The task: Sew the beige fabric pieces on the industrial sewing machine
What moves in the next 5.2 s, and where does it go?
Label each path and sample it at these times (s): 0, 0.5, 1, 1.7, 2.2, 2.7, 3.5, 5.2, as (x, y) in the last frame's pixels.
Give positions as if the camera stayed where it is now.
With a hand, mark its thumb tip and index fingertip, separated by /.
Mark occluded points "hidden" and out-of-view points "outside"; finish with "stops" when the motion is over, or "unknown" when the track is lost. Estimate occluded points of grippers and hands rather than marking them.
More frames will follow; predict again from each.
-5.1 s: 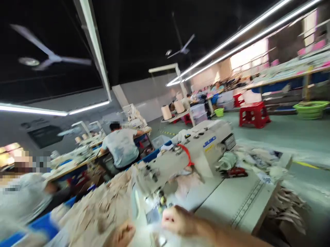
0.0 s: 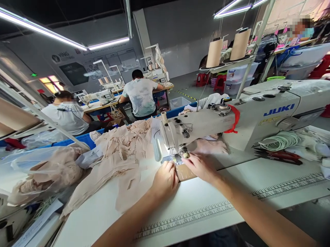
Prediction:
long sheer beige fabric panel: (134, 190) (134, 190) (135, 186) outside outside hidden hidden hidden
small pale beige fabric patch: (174, 165) (174, 165) (172, 173) outside outside hidden hidden hidden
left hand: (174, 173)/(179, 170) (173, 172)/(178, 169) (166, 164)/(170, 162) (122, 246)/outside outside outside (203, 144)/(205, 147) (135, 183)/(137, 183)
right hand: (185, 158)/(186, 164) (184, 155)/(188, 164) (184, 162)/(184, 166) outside outside (218, 152)/(215, 153) (213, 147)/(211, 148) unknown

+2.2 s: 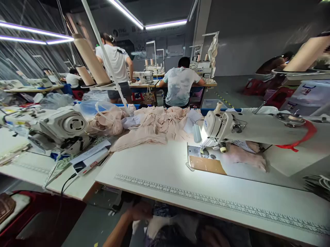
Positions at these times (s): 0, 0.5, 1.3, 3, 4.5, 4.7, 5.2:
long sheer beige fabric panel: hidden hidden hidden (141, 140) (171, 162) stops
left hand: (155, 219)/(149, 220) (216, 241)/(219, 237) (238, 149)/(240, 153) (162, 153)/(164, 154) (199, 159)/(195, 159) (195, 158)/(192, 159) (196, 159)/(192, 159)
right hand: (203, 228)/(199, 230) (254, 162)/(249, 162) (247, 157)/(244, 157) unknown

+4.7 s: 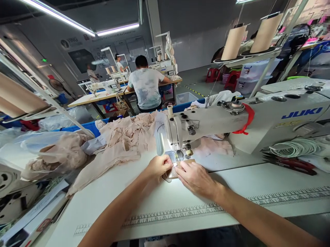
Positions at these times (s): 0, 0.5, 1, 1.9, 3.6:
long sheer beige fabric panel: (146, 180) (147, 181) (142, 181) (145, 177) (141, 188)
small pale beige fabric patch: (175, 169) (176, 169) (176, 166) (173, 160) (169, 175)
left hand: (171, 166)/(168, 167) (172, 166)/(169, 167) (171, 167)/(174, 170) (174, 167)/(179, 164) (163, 172)/(161, 177)
right hand: (180, 173)/(179, 173) (185, 169)/(182, 171) (183, 172)/(181, 173) (190, 159)/(187, 162) (174, 172)/(169, 172)

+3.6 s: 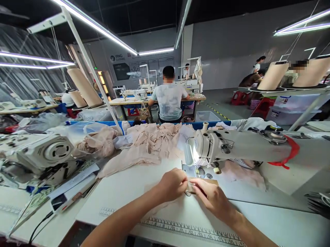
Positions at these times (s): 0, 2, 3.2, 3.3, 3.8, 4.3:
long sheer beige fabric panel: (161, 192) (152, 197) (158, 179) (158, 180) (156, 180) (153, 179)
small pale beige fabric patch: (189, 188) (191, 187) (196, 183) stops
left hand: (184, 183)/(181, 187) (165, 180)/(162, 185) (191, 178)/(188, 179) (190, 178)/(188, 179) (190, 177)/(188, 178) (192, 188)/(199, 189)
right hand: (196, 186)/(189, 185) (207, 200)/(196, 195) (216, 191)/(203, 187) (216, 192)/(203, 188) (211, 191)/(198, 182) (209, 191)/(196, 183)

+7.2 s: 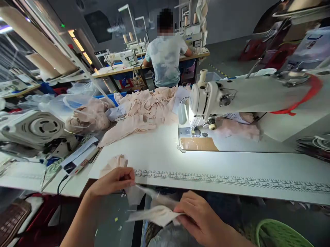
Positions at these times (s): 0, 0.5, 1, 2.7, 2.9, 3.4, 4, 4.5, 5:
long sheer beige fabric panel: (135, 192) (160, 203) hidden hidden hidden hidden hidden hidden hidden
small pale beige fabric patch: (168, 214) (184, 201) hidden hidden hidden hidden hidden hidden hidden
long sheer beige fabric panel: hidden hidden hidden (123, 132) (122, 130) (125, 134) (131, 149) (146, 149) (158, 148)
small pale beige fabric patch: hidden hidden hidden (224, 132) (226, 133) (229, 130) (190, 138) (187, 145) (188, 143)
left hand: (139, 182)/(130, 185) (162, 196)/(153, 198) unknown
right hand: (177, 210)/(176, 217) (196, 196)/(192, 201) (246, 145)/(240, 148) (232, 128)/(229, 127) (234, 129)/(230, 127) (243, 128)/(235, 127) (196, 143)/(192, 143) (194, 146)/(193, 147) (195, 147)/(193, 146)

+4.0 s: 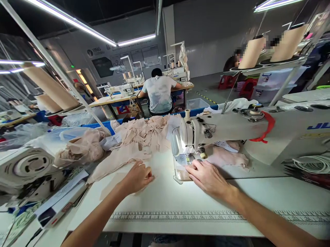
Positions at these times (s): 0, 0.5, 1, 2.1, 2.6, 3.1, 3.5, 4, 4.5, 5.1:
long sheer beige fabric panel: (124, 184) (140, 184) (153, 180) (160, 177) (160, 178) (158, 178) stops
small pale beige fabric patch: (186, 166) (183, 173) (184, 171) (185, 172) (185, 172) (186, 170) (186, 171) (184, 164) stops
left hand: (153, 177)/(148, 181) (160, 169)/(159, 166) (179, 166)/(178, 167) (182, 168)/(180, 167) (183, 168)/(180, 167) (182, 167)/(185, 170) (182, 177)/(189, 173) (187, 172)/(190, 170) (187, 173)/(190, 172) (187, 169)/(189, 169)
right hand: (191, 172)/(188, 171) (190, 175)/(189, 175) (191, 176)/(190, 175) (194, 175)/(194, 176) (193, 175)/(190, 173) (191, 175)/(192, 178) (192, 172)/(191, 172) (200, 164)/(199, 168) (199, 158)/(199, 163) (199, 156)/(202, 164)

